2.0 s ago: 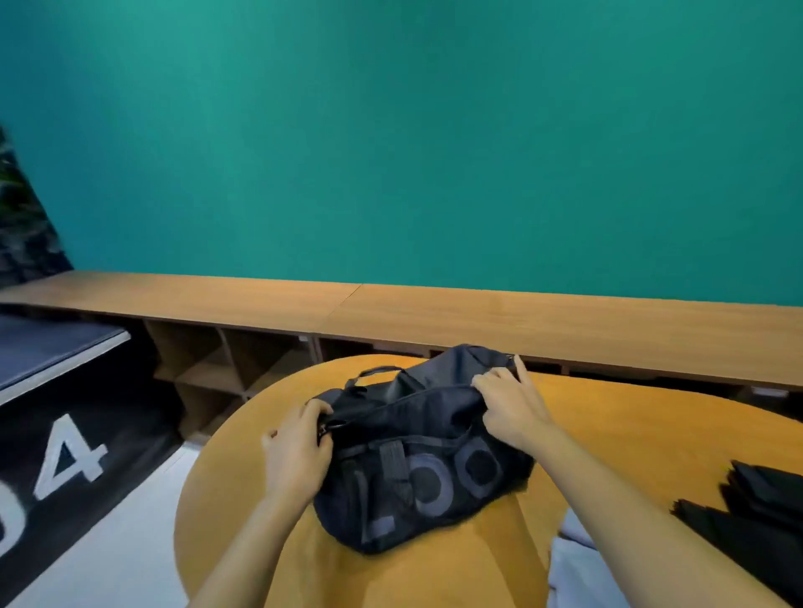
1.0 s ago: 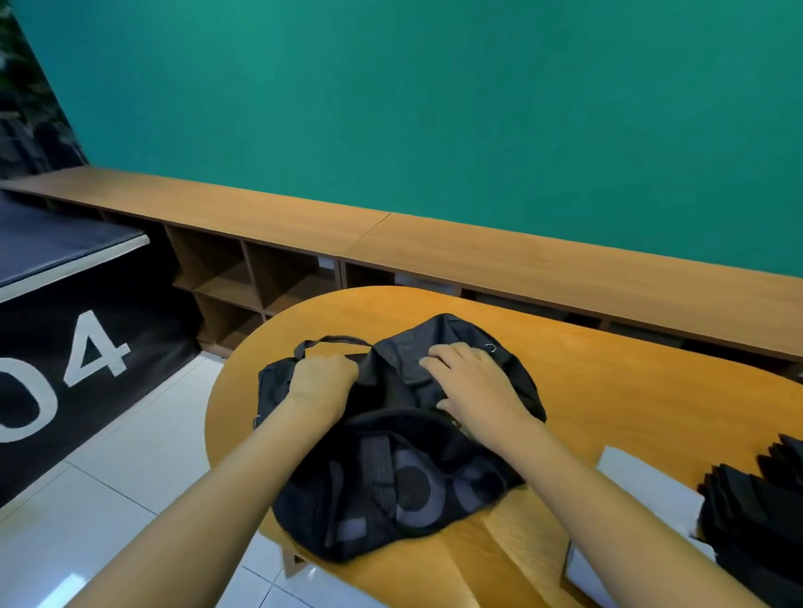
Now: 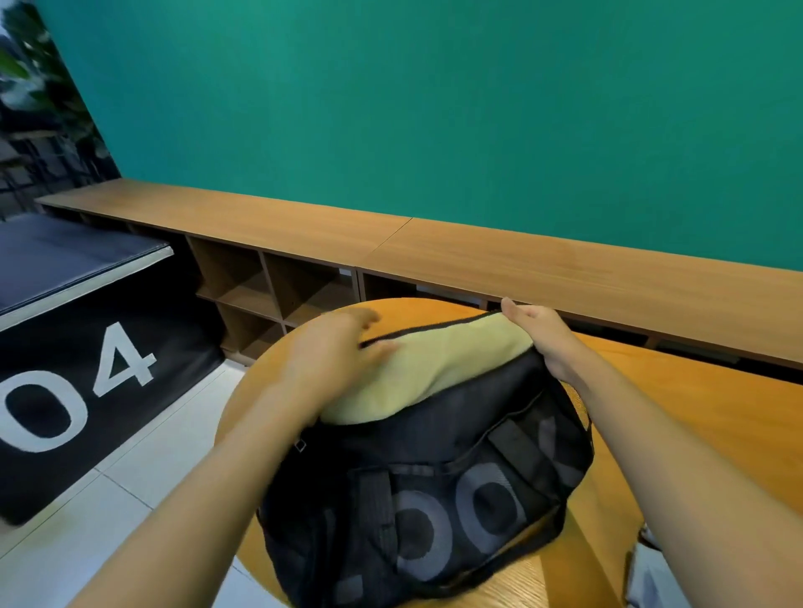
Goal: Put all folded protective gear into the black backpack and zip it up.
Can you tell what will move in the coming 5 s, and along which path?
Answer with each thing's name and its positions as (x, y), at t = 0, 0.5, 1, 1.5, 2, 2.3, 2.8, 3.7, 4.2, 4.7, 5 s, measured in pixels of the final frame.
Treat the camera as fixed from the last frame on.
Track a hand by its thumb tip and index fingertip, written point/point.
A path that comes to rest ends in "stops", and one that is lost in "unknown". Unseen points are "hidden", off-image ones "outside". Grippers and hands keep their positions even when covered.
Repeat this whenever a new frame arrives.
black duffel bag with yellow lining: (424, 458) (446, 455) (482, 397) (638, 393) (616, 459) (621, 461) (619, 460) (621, 457) (622, 459) (622, 456) (628, 459)
left hand: (401, 342)/(380, 329) (428, 324)/(420, 347) (436, 279)/(466, 277) (582, 288)/(646, 239) (594, 361)/(634, 291) (571, 363)/(634, 298) (583, 373)/(649, 306) (593, 375)/(661, 313) (588, 373)/(654, 311) (578, 365)/(647, 307) (575, 362)/(652, 330)
right hand: (498, 298)/(486, 321) (462, 353)/(459, 357) (542, 381)/(525, 380) (796, 517)/outside (624, 597)/(599, 571) (639, 581)/(627, 562) (637, 576)/(623, 560) outside outside outside outside

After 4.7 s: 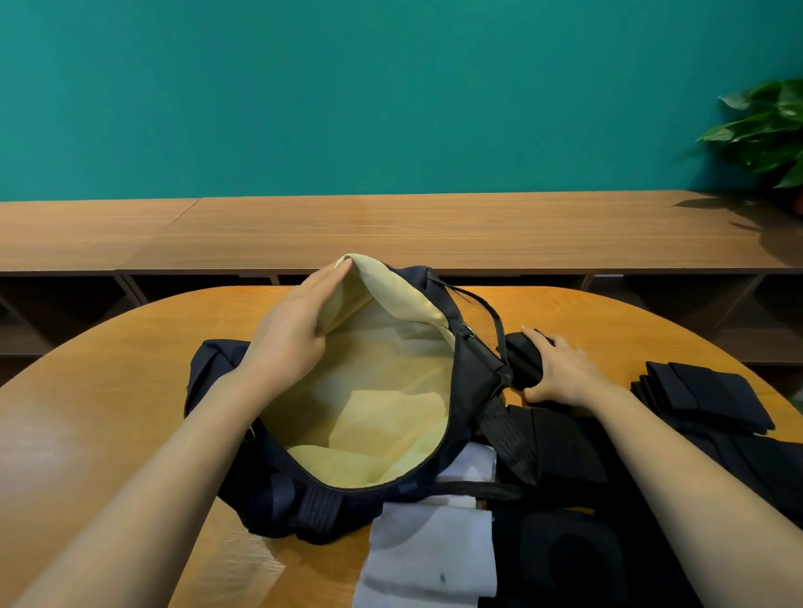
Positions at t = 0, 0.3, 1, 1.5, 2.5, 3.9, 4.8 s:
black duffel bag with yellow lining: (354, 401) (354, 404) (348, 394) (341, 395) (334, 407) (341, 405) (346, 402)
folded black protective wraps: (527, 360) (531, 352) (311, 380) (288, 381) (279, 398) stops
folded black protective wraps: (558, 449) (558, 449) (558, 449) (558, 449) (558, 449) (524, 394) (526, 284)
left hand: (307, 327)/(344, 255) (295, 325)/(352, 276) (279, 291)/(323, 250) (272, 308)/(311, 267) (296, 326)/(320, 280) (342, 302)/(314, 238) (300, 272)/(294, 243)
right hand: (522, 396)/(524, 324) (531, 385)/(536, 323) (282, 379)/(302, 349) (298, 341)/(308, 351) (505, 427)/(514, 343) (500, 422)/(521, 347) (482, 294)/(512, 247)

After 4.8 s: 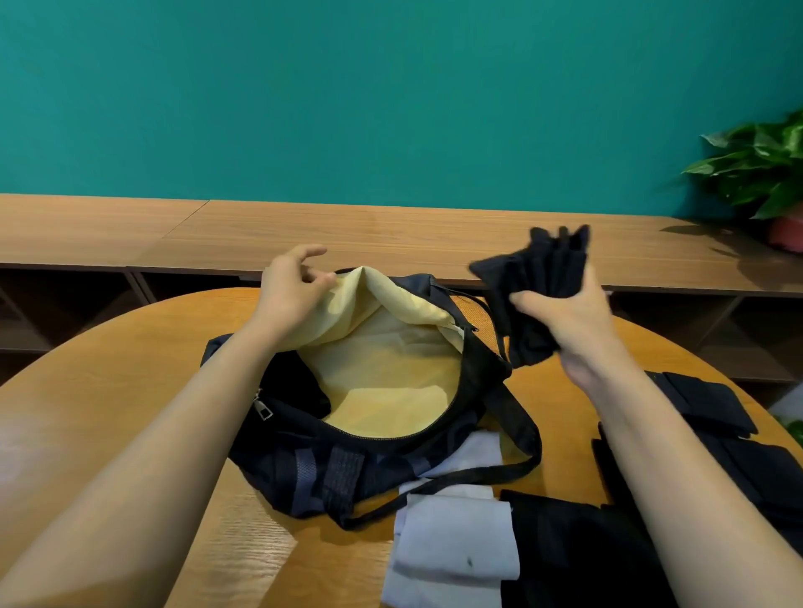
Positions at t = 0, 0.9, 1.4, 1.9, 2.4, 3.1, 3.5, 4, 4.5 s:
black duffel bag with yellow lining: (370, 399) (359, 387) (370, 397) (378, 396) (375, 406) (374, 406) (377, 401) (376, 399) (383, 393)
folded black protective wraps: (537, 295) (328, 369) (338, 377) stops
folded black protective wraps: (617, 464) (617, 464) (617, 464) (617, 464) (617, 464) (581, 424) (558, 417) (553, 403) (500, 289)
left hand: (332, 273)/(326, 246) (328, 256)/(321, 231) (370, 251)/(342, 282) (390, 240)/(388, 263) (410, 280)/(417, 296) (409, 280)/(418, 287) (401, 270)/(410, 276) (394, 267)/(404, 271) (382, 248)/(390, 251)
right hand: (508, 300)/(535, 259) (313, 355)/(339, 335) (331, 371)/(338, 370) (449, 405)/(425, 397) (642, 496)/(633, 385) (562, 456)/(587, 375) (543, 457)/(557, 367) (540, 422)/(570, 358) (465, 310)/(485, 268)

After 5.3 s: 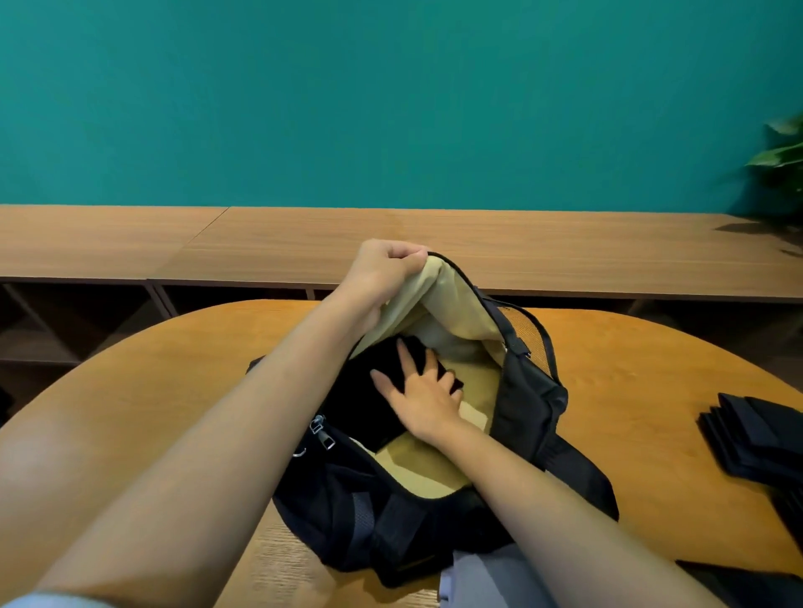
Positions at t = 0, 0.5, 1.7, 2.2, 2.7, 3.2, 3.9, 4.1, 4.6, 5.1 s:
black duffel bag with yellow lining: (414, 426) (416, 429) (386, 431) (391, 433) (401, 431) (409, 430) (413, 422) (413, 422) (411, 429) (406, 424)
folded black protective wraps: (755, 436) (755, 436) (717, 419) (613, 440) (599, 434) (596, 414) (417, 349) (438, 335) (446, 342) (451, 362)
left hand: (423, 254)/(431, 254) (433, 267)/(438, 267) (460, 309)/(459, 300) (459, 311)/(460, 302) (449, 293)/(451, 287) (430, 268)/(438, 266) (410, 245)/(423, 239) (417, 240)/(430, 233) (418, 254)/(433, 247) (382, 316)/(417, 320)
right hand: (376, 371)/(401, 340) (400, 372)/(400, 343) (675, 424)/(718, 385) (596, 441)/(627, 375) (586, 479)/(587, 379) (586, 446)/(607, 376) (417, 392)/(408, 306) (434, 361)/(444, 294) (387, 385)/(396, 341) (421, 396)/(405, 375)

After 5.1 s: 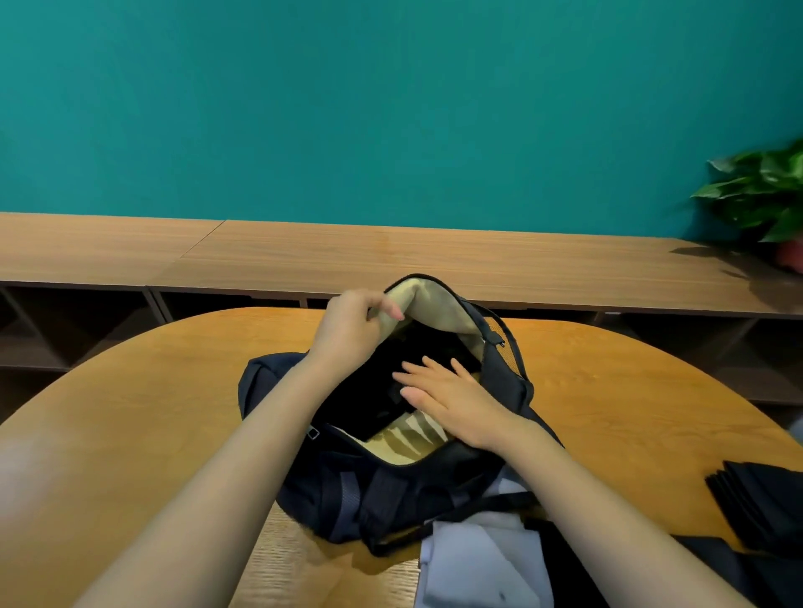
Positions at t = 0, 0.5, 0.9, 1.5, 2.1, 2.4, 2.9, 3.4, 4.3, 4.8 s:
black duffel bag with yellow lining: (391, 416) (388, 410) (389, 414) (376, 414) (376, 414) (376, 414) (376, 414) (390, 409) (383, 424) (379, 424)
folded black protective wraps: (759, 504) (759, 504) (759, 504) (725, 490) (640, 447) (611, 434) (584, 364) (403, 374) (405, 385) (405, 385)
left hand: (373, 316)/(404, 319) (334, 439)/(327, 361) (377, 418)/(381, 373) (720, 495)/(712, 474) (672, 452)/(652, 458) (644, 441)/(609, 440) (584, 374)/(571, 381) (309, 427)/(325, 349) (407, 452)/(411, 445) (381, 457)/(349, 486)
right hand: (406, 386)/(392, 370) (449, 458)/(434, 437) (459, 476)/(447, 429) (783, 493)/(800, 464) (666, 443)/(689, 418) (641, 436)/(657, 404) (598, 373)/(590, 356) (392, 385)/(404, 355) (454, 430)/(446, 429) (457, 443)/(479, 445)

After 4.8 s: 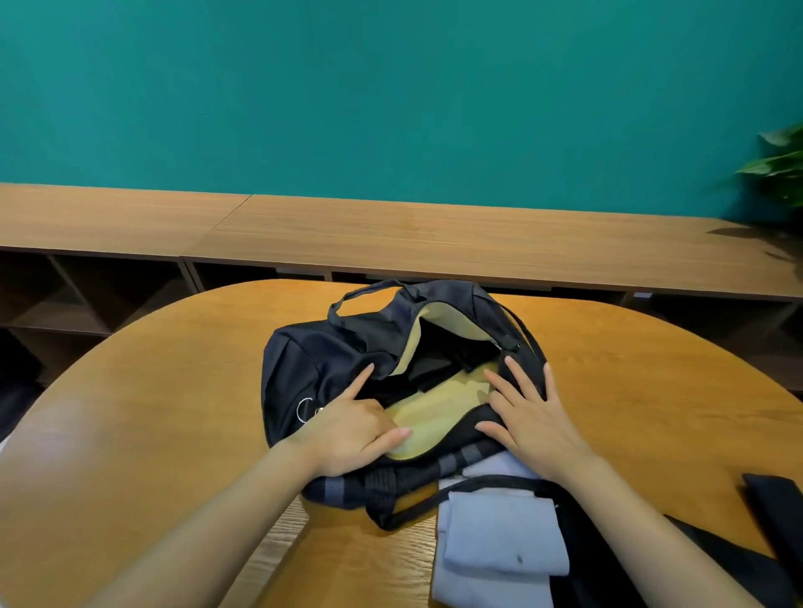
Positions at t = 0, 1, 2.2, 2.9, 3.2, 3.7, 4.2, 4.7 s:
black duffel bag with yellow lining: (401, 391) (385, 400) (381, 403) (380, 390) (381, 391) (380, 394) (381, 392) (368, 394)
folded light gray sleeves: (499, 547) (470, 562) (439, 598) (383, 382) (376, 392) (359, 397) (373, 421) (368, 414)
left hand: (404, 420)/(373, 447) (399, 509)/(389, 423) (371, 452)/(379, 417) (368, 447)/(367, 413) (359, 423)/(313, 368) (334, 397)/(327, 365) (368, 382)/(379, 374) (378, 412)/(383, 417)
right hand: (478, 412)/(498, 416) (415, 590)/(439, 492) outside/(427, 521) (368, 392)/(404, 351) (374, 409)/(397, 360) (349, 401)/(369, 365) (378, 408)/(379, 387) (436, 438)/(426, 413)

